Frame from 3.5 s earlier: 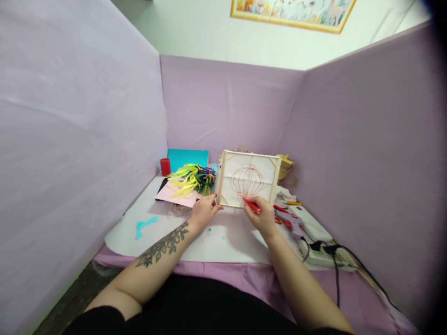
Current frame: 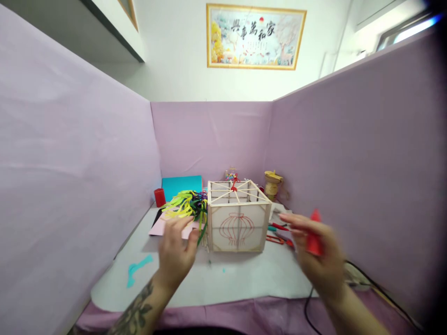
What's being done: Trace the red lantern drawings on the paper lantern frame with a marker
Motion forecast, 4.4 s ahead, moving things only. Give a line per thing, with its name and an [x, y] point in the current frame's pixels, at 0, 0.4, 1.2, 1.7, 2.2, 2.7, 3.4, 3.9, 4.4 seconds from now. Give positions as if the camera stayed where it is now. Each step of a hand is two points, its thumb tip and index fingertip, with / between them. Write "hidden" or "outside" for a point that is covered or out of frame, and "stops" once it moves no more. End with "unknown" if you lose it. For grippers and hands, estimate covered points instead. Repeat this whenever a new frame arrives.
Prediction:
wood-framed paper lantern: [238, 220] [238, 220] [234, 198] [236, 200] stops
red marker: hidden [269, 245] [267, 231] [249, 226] [247, 226] [246, 227] [248, 231] [263, 228] [251, 224]

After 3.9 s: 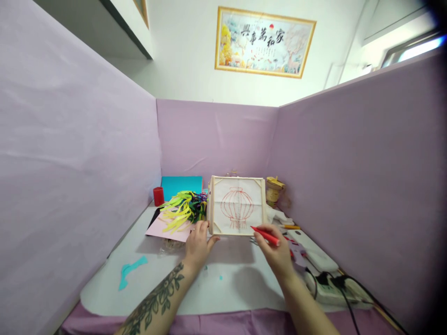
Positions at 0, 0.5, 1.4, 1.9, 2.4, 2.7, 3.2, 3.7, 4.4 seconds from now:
red marker: [265, 235] [252, 230] [252, 234] [257, 230] [253, 229] [255, 231] [258, 230] [253, 228] [254, 231]
right hand: [257, 232]/[259, 230] [246, 229]/[244, 225] [246, 232]/[244, 230] [251, 228]/[249, 226] [247, 229]/[245, 225] [247, 229]/[245, 226] [250, 230]/[248, 229] [248, 227]/[245, 224] [249, 230]/[246, 228]

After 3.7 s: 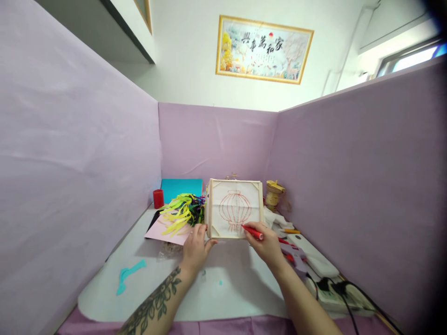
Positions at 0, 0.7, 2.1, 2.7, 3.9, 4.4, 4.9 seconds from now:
red marker: [253, 232] [254, 235] [256, 232] [282, 233] [273, 242] stops
right hand: [248, 231]/[245, 227] [249, 234]/[246, 232] [250, 232]/[248, 231] [268, 233]/[269, 233] [264, 240]/[266, 233] [260, 241]/[265, 234] [260, 243]/[265, 234]

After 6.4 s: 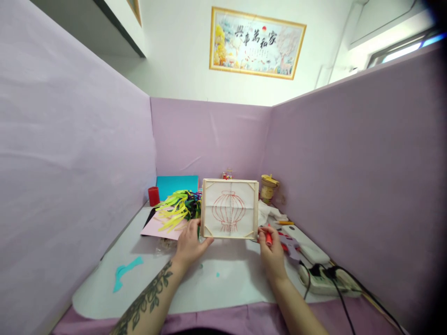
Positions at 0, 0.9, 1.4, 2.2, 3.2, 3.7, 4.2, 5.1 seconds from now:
red marker: [268, 237] [246, 198] [243, 196] stops
right hand: [260, 233]/[261, 230] [237, 196]/[238, 194] [237, 194]/[236, 192] stops

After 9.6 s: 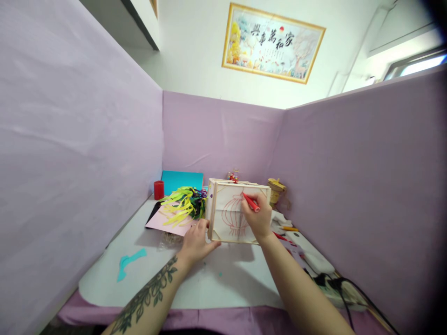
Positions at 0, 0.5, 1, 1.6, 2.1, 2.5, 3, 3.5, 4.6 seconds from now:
wood-framed paper lantern: [238, 212] [239, 212] [238, 212] [239, 212] [239, 212] [238, 212] [238, 212] [237, 210] [234, 204]
red marker: [251, 203] [249, 203] [250, 203] [253, 199] [253, 201] [252, 202] [251, 203] [306, 242] [271, 239]
left hand: [217, 241]/[210, 227] [217, 241]/[210, 227] [217, 241]/[210, 227] [217, 241]/[211, 227] [217, 241]/[210, 227] [217, 241]/[210, 227] [217, 241]/[209, 227] [216, 238]/[209, 224] [210, 226]/[205, 215]
right hand: [245, 199]/[246, 198] [245, 200]/[245, 200] [244, 201]/[244, 201] [247, 198]/[247, 196] [246, 199]/[247, 197] [245, 200]/[246, 199] [244, 202]/[244, 202] [298, 229]/[296, 225] [260, 236]/[265, 229]

